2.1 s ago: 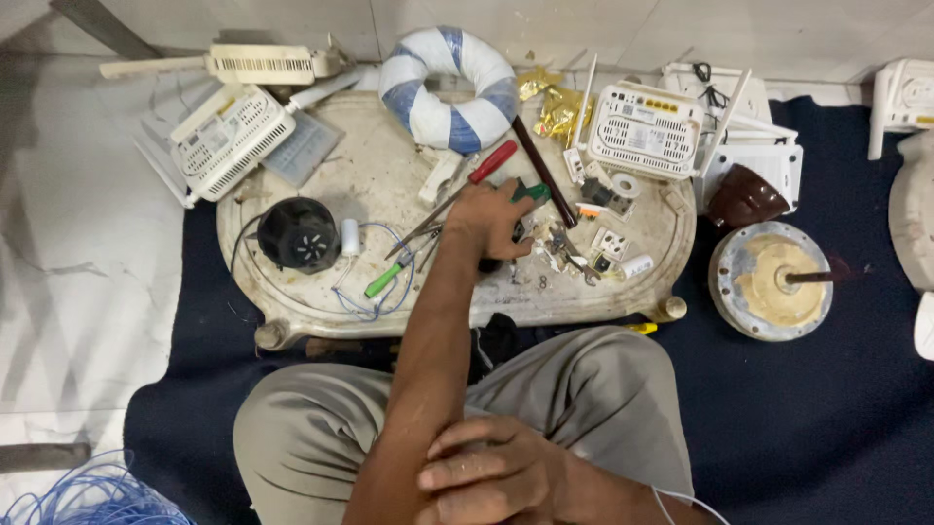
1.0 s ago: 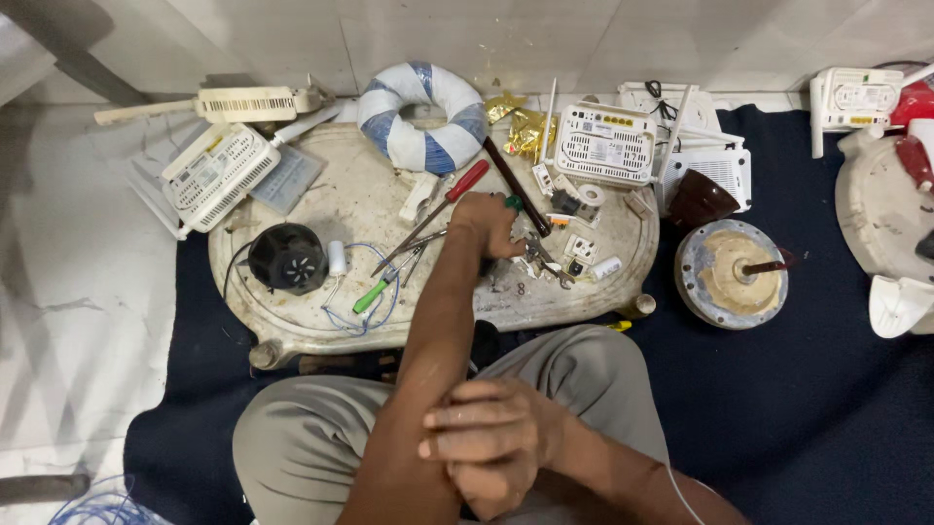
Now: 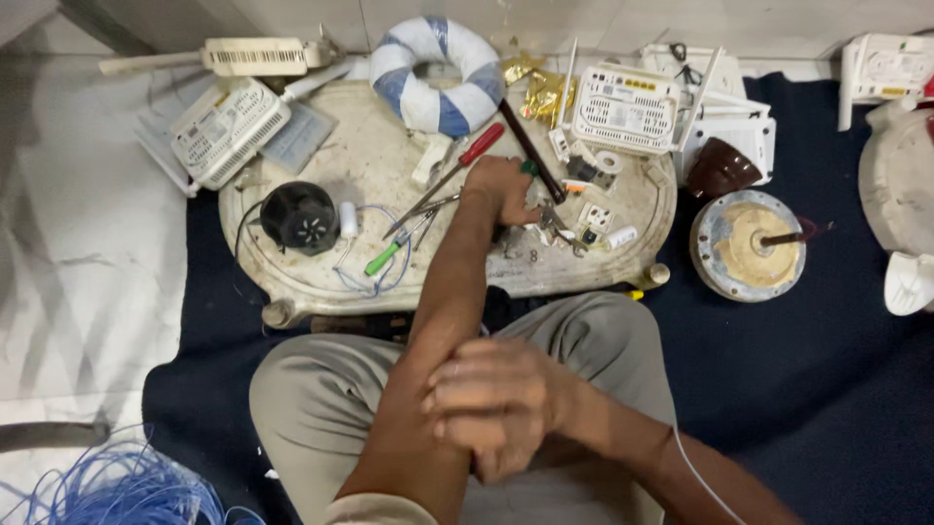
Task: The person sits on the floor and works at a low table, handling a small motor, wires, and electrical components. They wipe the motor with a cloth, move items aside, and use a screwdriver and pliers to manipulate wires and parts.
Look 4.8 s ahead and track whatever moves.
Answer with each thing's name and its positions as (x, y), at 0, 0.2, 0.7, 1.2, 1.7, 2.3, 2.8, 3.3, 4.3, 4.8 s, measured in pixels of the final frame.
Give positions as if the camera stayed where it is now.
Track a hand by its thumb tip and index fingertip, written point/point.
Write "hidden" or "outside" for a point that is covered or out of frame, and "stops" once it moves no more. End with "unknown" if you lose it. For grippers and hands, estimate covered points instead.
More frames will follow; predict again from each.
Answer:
small round motor: hidden hidden (478, 233) (461, 228) (474, 215) (468, 221) (463, 226) stops
black cloth: (496, 306) (496, 306) (496, 306) (496, 306) (496, 306) (496, 306) (496, 306) (496, 306) (436, 296) (411, 291)
left hand: (537, 221)/(512, 190) (535, 222)/(516, 190) (505, 222)/(494, 189) (480, 237)/(469, 190) (492, 229)/(480, 184) (491, 224)/(481, 180) (549, 300)/(552, 293) (540, 313)/(559, 304) (474, 314)/(483, 307) (398, 253)/(410, 249)
right hand: (477, 431)/(451, 422) (484, 341)/(486, 331) (520, 240)/(529, 206) (481, 264)/(485, 210) (484, 253)/(495, 207) (575, 271)/(574, 266) (597, 319)/(586, 303) (618, 327)/(620, 310) (569, 329)/(568, 321) (539, 275)/(534, 258)

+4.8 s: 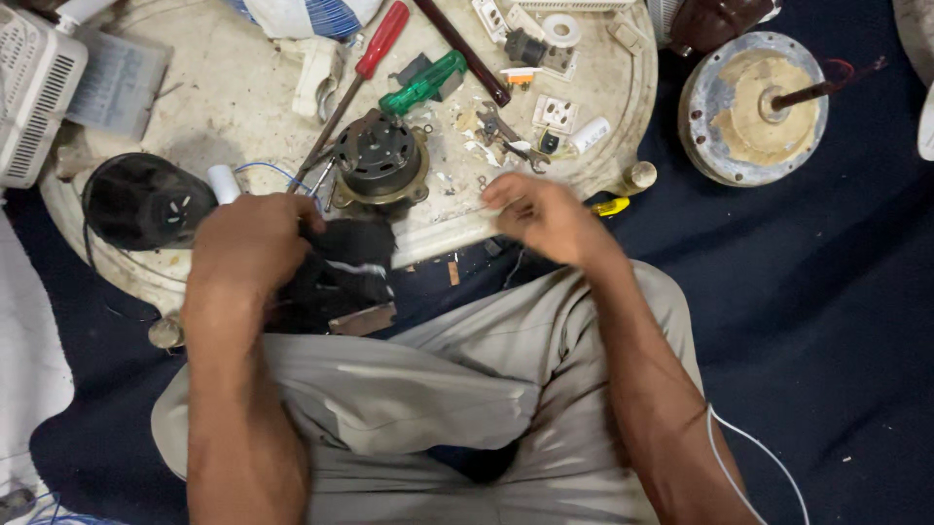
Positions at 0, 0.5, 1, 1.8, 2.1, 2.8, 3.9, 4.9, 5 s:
black cloth: (336, 273) (349, 252) (428, 307) (413, 283) (413, 283) (413, 283) (413, 283) (375, 300) (379, 294)
white capacitor with printed label: (590, 136) (590, 136) (590, 136) (590, 136) (579, 146) (568, 112) (554, 138) stops
left hand: (295, 242)/(313, 230) (306, 225)/(296, 209) (420, 291)/(414, 284) (525, 236)/(530, 200) (518, 257)/(527, 224) (492, 268)/(499, 254) (474, 282)/(479, 273) (451, 302)/(435, 262) (451, 298)/(439, 255)
right hand: (495, 230)/(485, 207) (484, 272)/(491, 243) (479, 269)/(492, 244) (606, 144)/(628, 110) (568, 166)/(582, 131) (586, 99)/(572, 112) (448, 203)/(445, 159) (457, 335)/(433, 283) (460, 334)/(438, 281)

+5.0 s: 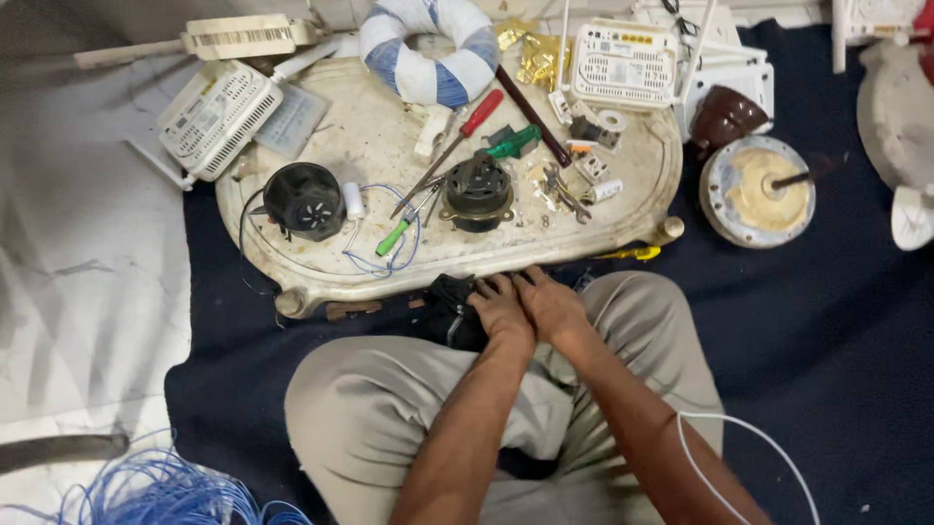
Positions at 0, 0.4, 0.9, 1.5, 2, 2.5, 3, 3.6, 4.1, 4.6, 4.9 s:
black cloth: (452, 309) (455, 307) (443, 286) (479, 309) (441, 271) (571, 238) (621, 222) (547, 274) (559, 316) (524, 303) (524, 303)
black screwdriver bit holder: hidden (587, 288) (587, 288) (617, 252) (664, 246) hidden hidden (608, 253) stops
left hand: (517, 310)/(509, 275) (517, 300)/(517, 284) (501, 295)/(502, 280) (539, 313)/(530, 282) (494, 307)/(480, 271) (556, 243)/(542, 232) (487, 280)/(482, 281) (491, 277)/(493, 266) (541, 315)/(547, 314) (514, 309)/(515, 298) (504, 304)/(505, 295)
right hand: (532, 325)/(517, 281) (520, 311)/(516, 270) (602, 312)/(617, 278) (639, 251)/(637, 255) (677, 240)/(657, 246) (600, 237)/(606, 226) (627, 225)/(634, 217) (568, 283)/(618, 253) (559, 286)/(556, 278) (535, 281)/(557, 275) (534, 289)/(548, 284)

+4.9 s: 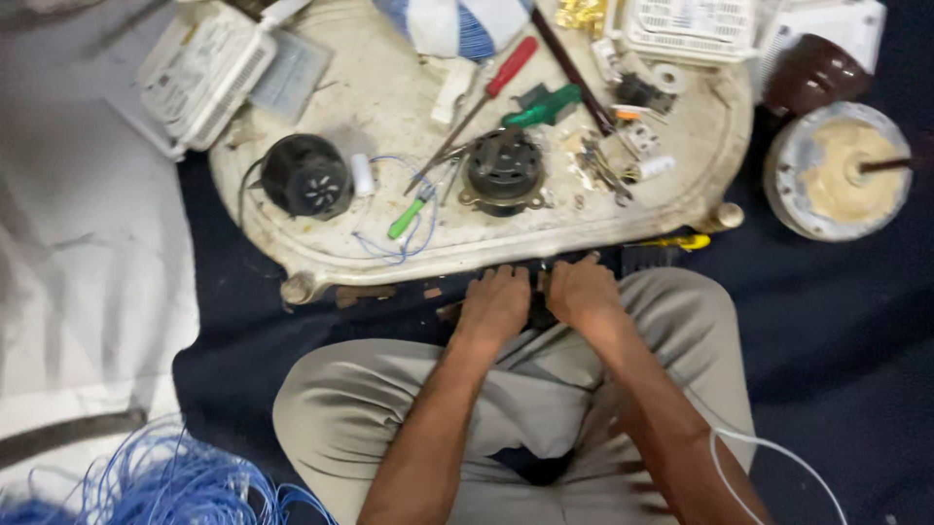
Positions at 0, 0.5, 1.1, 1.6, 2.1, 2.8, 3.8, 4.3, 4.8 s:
small round motor: (504, 171) (504, 157) (507, 153) (500, 166) (459, 191) hidden (458, 192) (459, 193) (494, 180)
black vented motor cover: (306, 176) (306, 176) (306, 176) (306, 176) (284, 165) (494, 104) (294, 171) (281, 182) (282, 185)
left hand: (517, 295)/(519, 282) (498, 231)/(482, 225) (461, 200)/(455, 177) (391, 187)/(370, 163) (323, 189)/(291, 162) (485, 203)/(488, 166) (308, 193)/(304, 164) (302, 213)/(294, 181) (321, 173)/(311, 163)
right hand: (552, 274)/(568, 267) (485, 206)/(538, 119) (475, 186)/(535, 114) (470, 201)/(531, 124) (453, 234)/(479, 142) (522, 157)/(527, 107) (452, 228)/(469, 162) (455, 232)/(464, 155) (480, 216)/(515, 145)

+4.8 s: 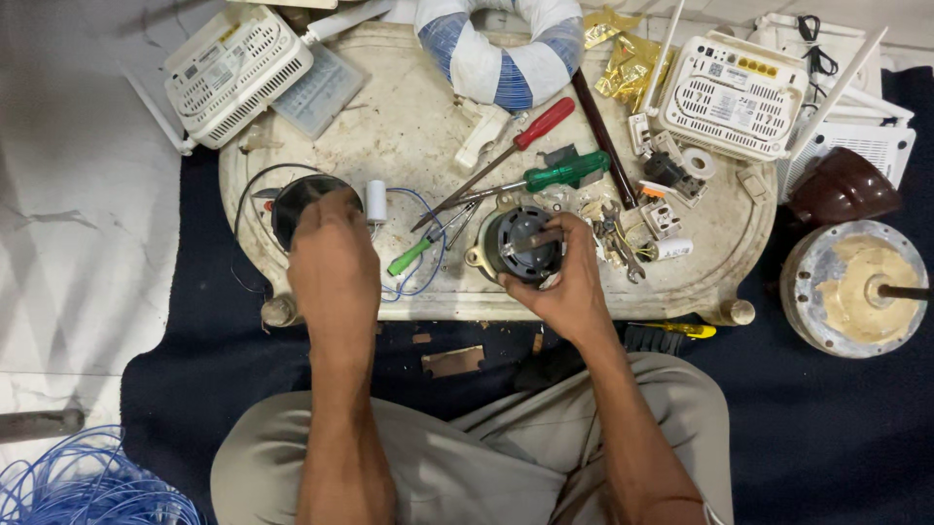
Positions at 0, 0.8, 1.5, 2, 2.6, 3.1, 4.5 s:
small round motor: (522, 245) (523, 258) (526, 255) (526, 260) (526, 260) (526, 260) (539, 262)
dark green-handled screwdriver: (537, 179) (537, 179) (521, 145) (520, 159) (520, 151) (514, 151) (531, 173)
red-handled screwdriver: (505, 153) (505, 153) (531, 119) (527, 130) (527, 126) (524, 131) (519, 158)
dark grey sandpaper piece: (563, 157) (563, 157) (563, 157) (563, 157) (563, 157) (639, 175) (640, 210)
left hand: (358, 213)/(350, 202) (457, 229)/(467, 196) (443, 186)/(444, 176) (443, 199)/(441, 193) (442, 197)/(440, 197) (433, 192)/(432, 188) (505, 243)/(506, 220)
right hand: (504, 279)/(552, 218) (560, 232)/(558, 217) (573, 229)/(568, 216) (576, 227)/(588, 182) (568, 229)/(580, 174) (606, 226)/(660, 196) (510, 291)/(573, 223)

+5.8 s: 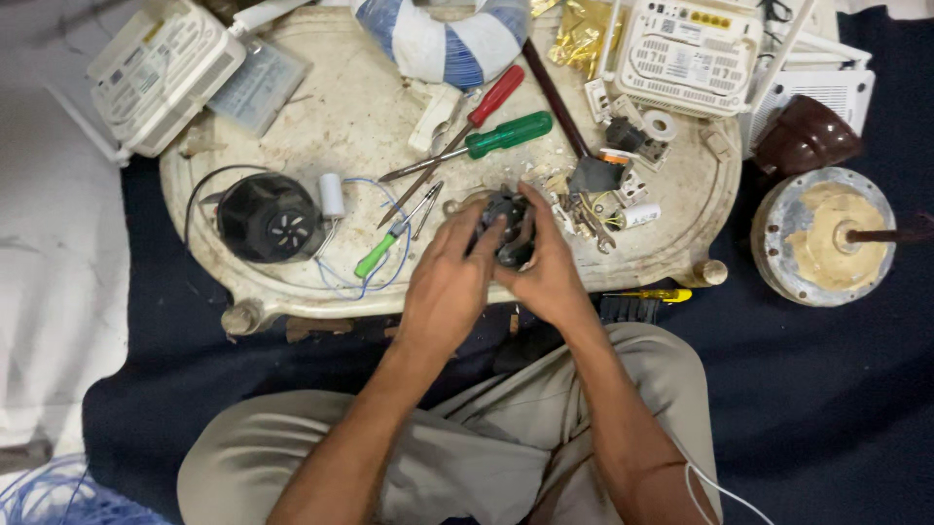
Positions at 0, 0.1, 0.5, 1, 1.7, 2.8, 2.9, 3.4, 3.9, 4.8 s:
white capacitor with blue wires: (331, 195) (331, 195) (329, 192) (339, 199) (425, 160) (484, 240) (484, 241) (487, 236) stops
small lime green tester screwdriver: (382, 246) (382, 246) (382, 246) (382, 246) (382, 246) (378, 184) stops
left hand: (485, 256)/(496, 219) (473, 252)/(485, 215) (378, 228)/(349, 189) (366, 226)/(354, 213) (441, 205)/(441, 186) (461, 233)/(469, 200) (456, 226)/(466, 204) (463, 242)/(459, 228) (461, 232)/(457, 218) (482, 238)/(474, 201)
right hand: (482, 267)/(525, 184) (483, 262)/(526, 183) (479, 267)/(527, 185) (480, 266)/(526, 186) (483, 261)/(527, 186) (476, 281)/(493, 186) (476, 281)/(491, 186) (478, 278)/(488, 191) (480, 270)/(487, 199) (485, 269)/(487, 201)

